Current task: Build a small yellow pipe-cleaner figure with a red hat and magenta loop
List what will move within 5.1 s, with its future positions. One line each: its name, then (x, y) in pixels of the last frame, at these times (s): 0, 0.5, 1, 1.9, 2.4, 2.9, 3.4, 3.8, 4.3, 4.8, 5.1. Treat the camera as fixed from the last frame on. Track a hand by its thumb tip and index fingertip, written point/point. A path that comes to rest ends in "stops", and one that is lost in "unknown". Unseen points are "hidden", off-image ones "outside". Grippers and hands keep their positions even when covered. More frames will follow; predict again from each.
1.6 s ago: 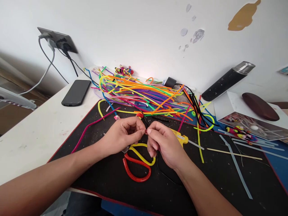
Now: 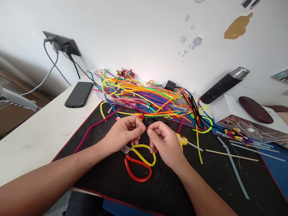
left hand: (151, 129)/(141, 131) (151, 130)/(143, 134) (150, 131)/(143, 134) (149, 124)/(144, 130) (151, 130)/(143, 133) (151, 129)/(143, 133) (152, 129)/(143, 133) (151, 133)/(148, 130) (147, 134)/(146, 134) stops

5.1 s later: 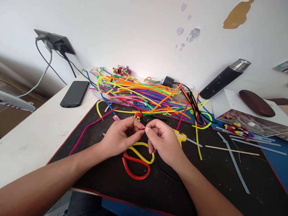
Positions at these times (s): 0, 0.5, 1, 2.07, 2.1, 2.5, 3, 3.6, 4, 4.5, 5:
left hand: (145, 132)/(143, 132) (146, 124)/(140, 130) (148, 126)/(140, 132) (146, 127)/(139, 131) (146, 128)/(139, 131) (145, 127)/(140, 130) (147, 128)/(139, 130) (147, 128)/(139, 130) (147, 129)/(140, 131) (147, 129)/(140, 131) (146, 125)/(139, 130)

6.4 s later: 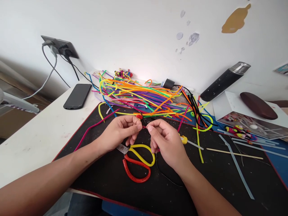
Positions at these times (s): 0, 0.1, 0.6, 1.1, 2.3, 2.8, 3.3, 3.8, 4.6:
left hand: (146, 125)/(139, 130) (146, 126)/(139, 130) (147, 126)/(141, 131) (146, 126)/(142, 130) (144, 124)/(141, 130) (149, 128)/(141, 131) (149, 131)/(141, 133) (141, 138)/(140, 141) (137, 136)/(133, 139)
right hand: (146, 125)/(147, 130) (146, 125)/(147, 131) (145, 128)/(148, 133) (146, 128)/(149, 133) (146, 128)/(149, 134) (146, 129)/(148, 134) (146, 132)/(147, 136) (152, 125)/(154, 130) (149, 127)/(149, 132)

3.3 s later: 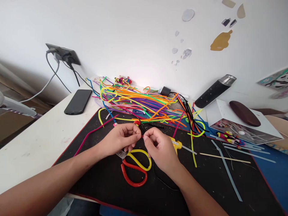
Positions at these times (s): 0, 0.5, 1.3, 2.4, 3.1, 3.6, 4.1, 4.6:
left hand: (146, 137)/(139, 139) (139, 143)/(137, 146) (135, 141)/(131, 144) (135, 128)/(131, 133) (112, 108)/(110, 112) (113, 110)/(109, 114) (112, 109)/(109, 113) (108, 107)/(105, 110)
right hand: (143, 138)/(144, 141) (149, 131)/(151, 136) (146, 133)/(146, 137) (148, 131)/(148, 136) (176, 116)/(176, 133) (180, 119)/(177, 135) (185, 117)/(181, 133) (177, 120)/(174, 135)

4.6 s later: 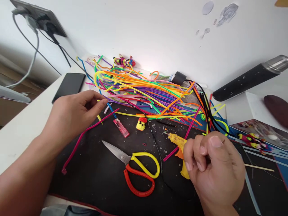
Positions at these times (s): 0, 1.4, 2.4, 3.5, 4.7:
long magenta pipe cleaner: (84, 132) (89, 133) (51, 134) (60, 135) (114, 162)
pink lighter: (122, 128) (122, 128) (122, 128) (113, 133) (168, 146)
left hand: (106, 101)/(103, 104) (115, 105)/(115, 104) (83, 81)/(82, 86) (95, 90)/(95, 92) (172, 125)/(165, 127)
right hand: (212, 133)/(204, 156) (203, 127)/(197, 145) (132, 138)/(138, 139) (116, 135)/(120, 145) (163, 129)/(157, 137)

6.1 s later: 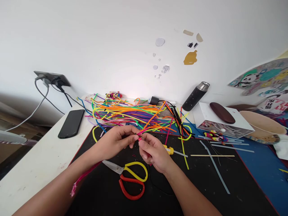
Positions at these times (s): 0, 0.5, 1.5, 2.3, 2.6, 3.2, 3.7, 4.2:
long magenta pipe cleaner: (98, 164) (97, 166) (92, 174) (93, 174) (95, 165) (97, 163) (96, 162) (85, 161)
pink lighter: (142, 142) (142, 140) (149, 140) (149, 140) (147, 139) (146, 141) (152, 136) (137, 150)
left hand: (139, 136)/(141, 140) (139, 138)/(140, 144) (136, 139)/(139, 140) (138, 139)/(140, 142) (139, 138)/(137, 147) (141, 139)/(137, 147) (141, 138)/(138, 146) (135, 132)/(129, 140)
right hand: (139, 140)/(139, 144) (141, 140)/(142, 153) (143, 137)/(149, 148) (142, 137)/(148, 148) (140, 139)/(147, 150) (141, 142)/(144, 151) (146, 134)/(152, 146) (130, 151)/(137, 160)

